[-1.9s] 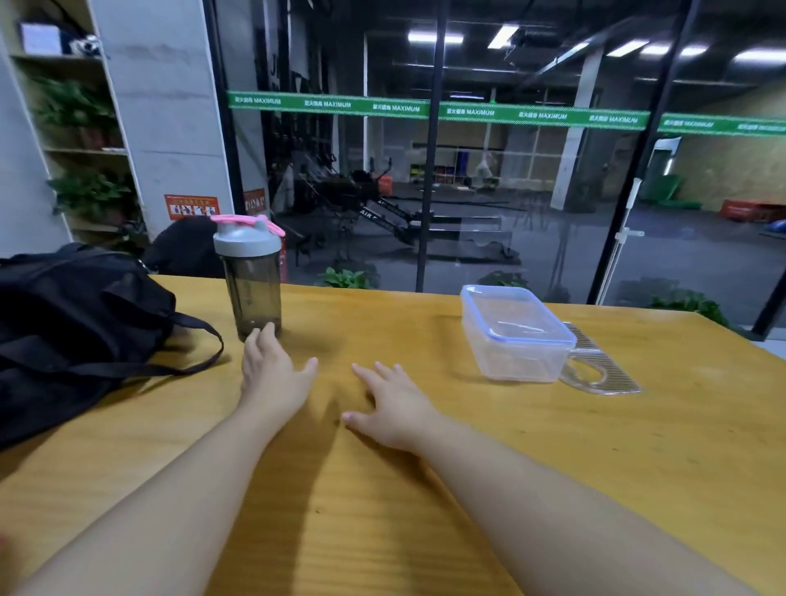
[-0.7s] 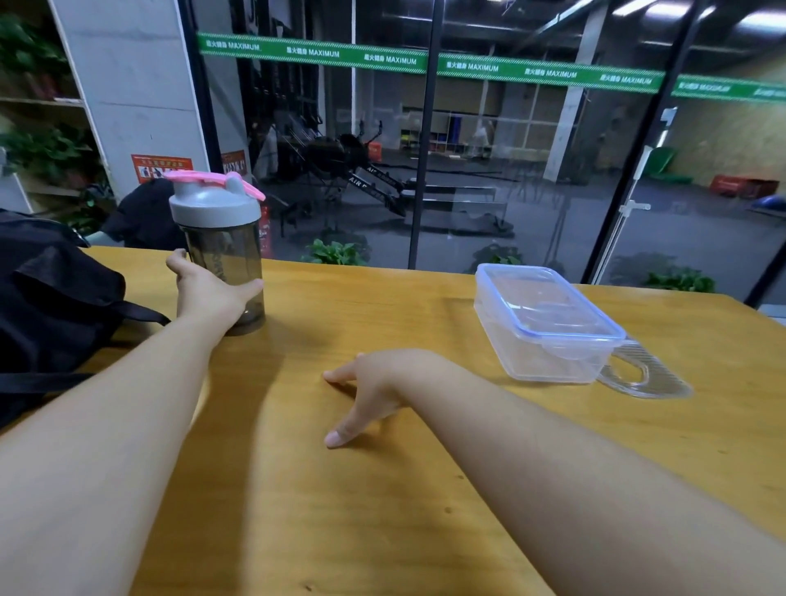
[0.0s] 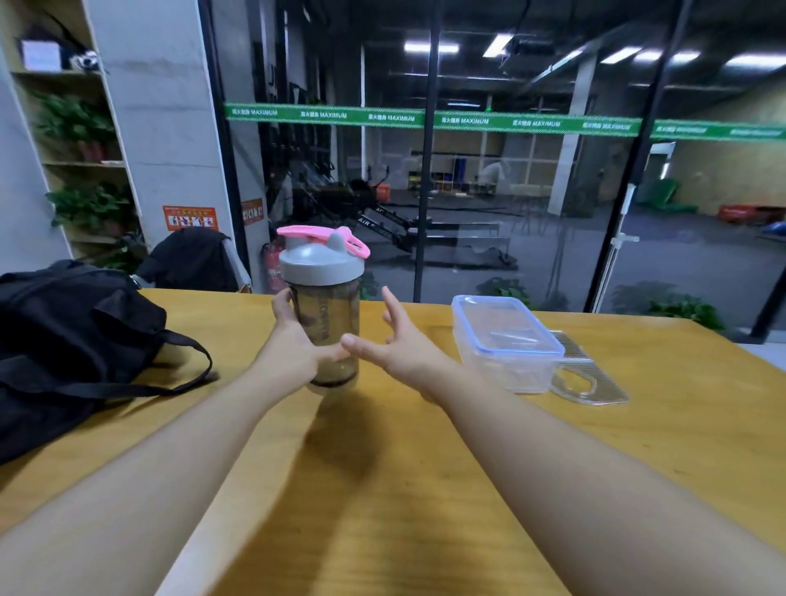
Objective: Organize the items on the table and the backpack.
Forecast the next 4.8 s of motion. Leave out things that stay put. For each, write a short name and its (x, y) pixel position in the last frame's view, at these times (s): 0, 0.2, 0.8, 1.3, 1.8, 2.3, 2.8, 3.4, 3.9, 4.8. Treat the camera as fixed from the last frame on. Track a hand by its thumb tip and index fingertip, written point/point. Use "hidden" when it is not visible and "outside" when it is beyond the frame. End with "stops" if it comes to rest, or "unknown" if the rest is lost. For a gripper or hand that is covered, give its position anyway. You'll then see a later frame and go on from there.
shaker bottle with gray and pink lid: (325, 307) (383, 315) (586, 306) (663, 316) (667, 315) (640, 310) (617, 301) (624, 301) stops
left hand: (353, 342)/(296, 285) (405, 303)/(384, 302) (591, 349)/(555, 275) (629, 352)/(628, 281) (572, 339)/(537, 315) (571, 353)/(540, 326) (569, 353)/(540, 328) (570, 354)/(529, 335) (535, 372)/(521, 346) (40, 594)/outside
right hand: (338, 334)/(385, 284) (369, 327)/(404, 281) (554, 310)/(602, 290) (622, 313)/(659, 301) (638, 326)/(679, 302) (621, 312)/(656, 297) (607, 301)/(641, 292) (612, 305)/(666, 302) (604, 317)/(605, 295) outside/(150, 483)

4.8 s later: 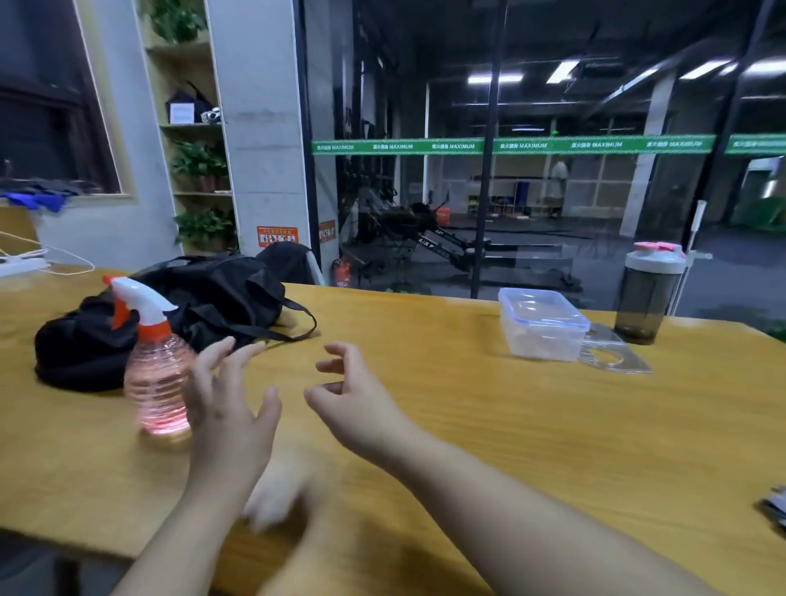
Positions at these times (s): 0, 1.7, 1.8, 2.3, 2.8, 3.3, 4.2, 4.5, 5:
pink spray bottle with orange trigger: (158, 369) (489, 301) (508, 298) (572, 334) (697, 355) (706, 354) (675, 328) (670, 326) (665, 330)
left hand: (269, 387)/(257, 345) (498, 325)/(461, 306) (529, 340)/(493, 291) (558, 356)/(553, 331) (539, 379)/(539, 365) (532, 380)/(529, 345) (531, 383)/(530, 345) (531, 382)/(529, 343) (523, 368)/(511, 332)
right hand: (307, 382)/(322, 339) (464, 283)/(470, 286) (479, 274)/(501, 280) (566, 298)/(570, 308) (691, 315)/(697, 322) (667, 357)/(760, 354) (669, 355)/(694, 341) (666, 351)/(723, 335) (578, 340)/(615, 318)

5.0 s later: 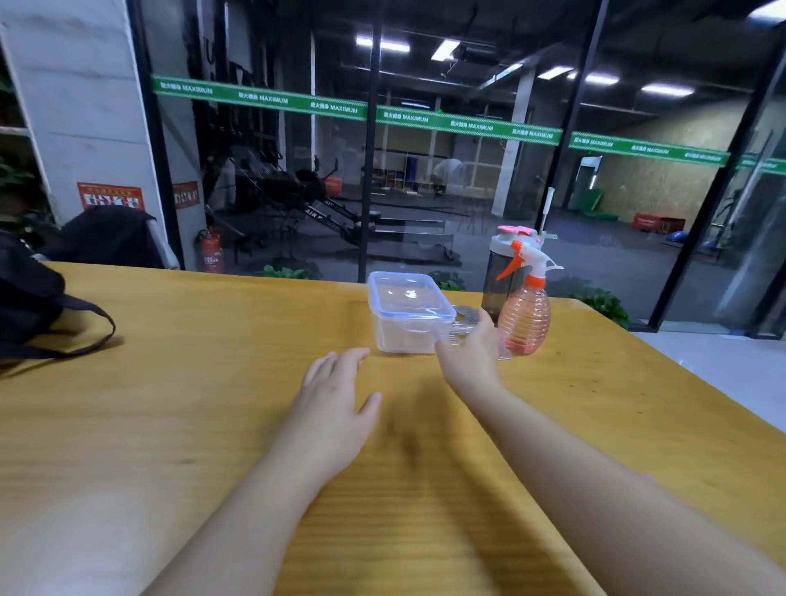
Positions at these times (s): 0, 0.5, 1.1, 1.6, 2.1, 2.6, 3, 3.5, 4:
black duffel bag: (25, 301) (25, 301) (25, 301) (25, 301) outside outside outside outside outside
left hand: (376, 381)/(365, 336) (187, 385)/(166, 336) outside outside outside outside (94, 326)/(100, 336) (95, 364)/(122, 337) (22, 404)/outside
right hand: (441, 337)/(477, 309) (247, 386)/(262, 348) (130, 401)/(163, 379) (151, 381)/(175, 380) (167, 374)/(170, 379) (185, 376)/(166, 382) (211, 354)/(208, 358) (203, 340)/(159, 301) (225, 308)/(214, 300)

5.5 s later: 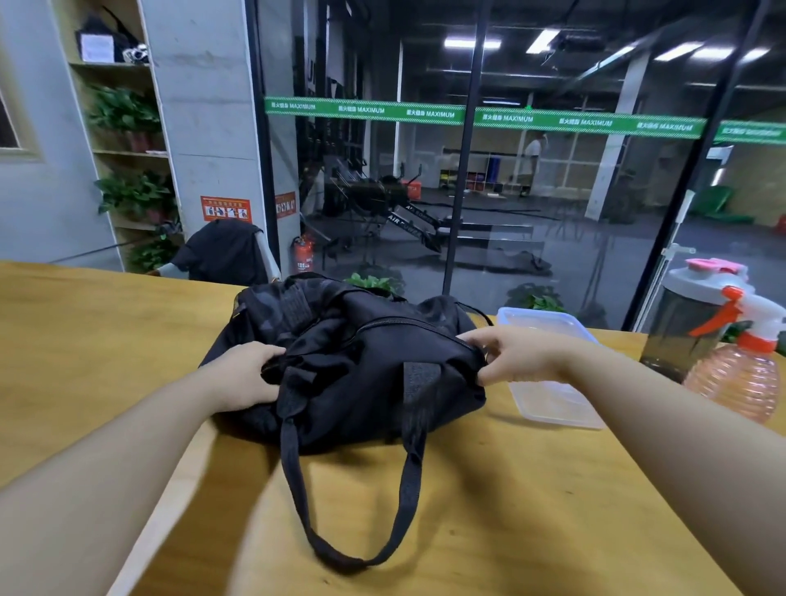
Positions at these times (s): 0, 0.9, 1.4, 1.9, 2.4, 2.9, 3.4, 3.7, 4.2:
black duffel bag: (354, 366) (364, 317) (360, 324) (360, 316) (359, 319) stops
left hand: (291, 385)/(290, 349) (271, 253)/(268, 234) (413, 361)/(419, 314) (404, 349)/(398, 324) (396, 339)/(381, 310) (370, 319)/(377, 306) (371, 411)/(400, 342) (391, 377)/(408, 334) (476, 413)/(488, 361)
right hand: (478, 380)/(449, 369) (484, 246)/(475, 251) (486, 261)/(488, 265) (488, 273)/(503, 243) (418, 310)/(422, 290) (426, 319)/(427, 303) (432, 343)/(428, 321) (458, 377)/(437, 332) (550, 441)/(538, 358)

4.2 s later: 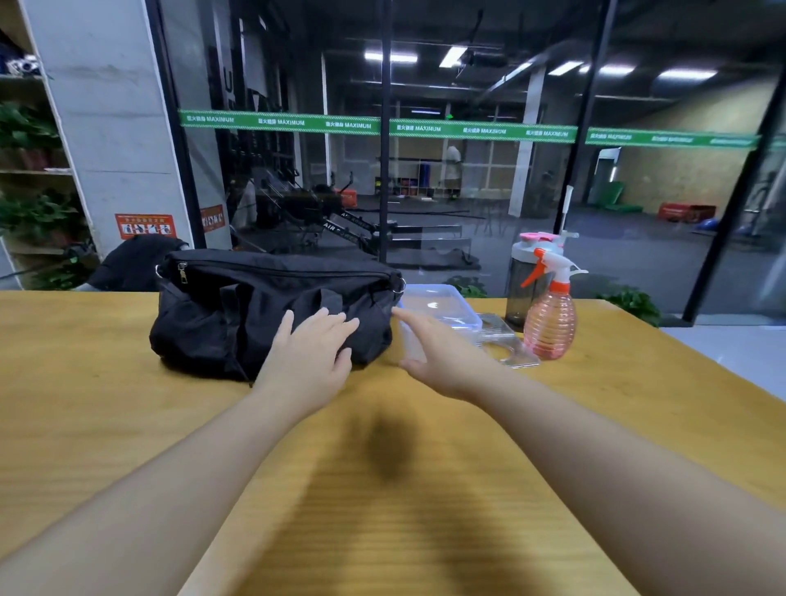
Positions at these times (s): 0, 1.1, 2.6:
gray cloth: hidden (730, 558) outside
left hand: (348, 343)/(357, 309) (663, 480)/(649, 455) outside
right hand: (400, 356)/(392, 303) (722, 537)/(719, 513) outside

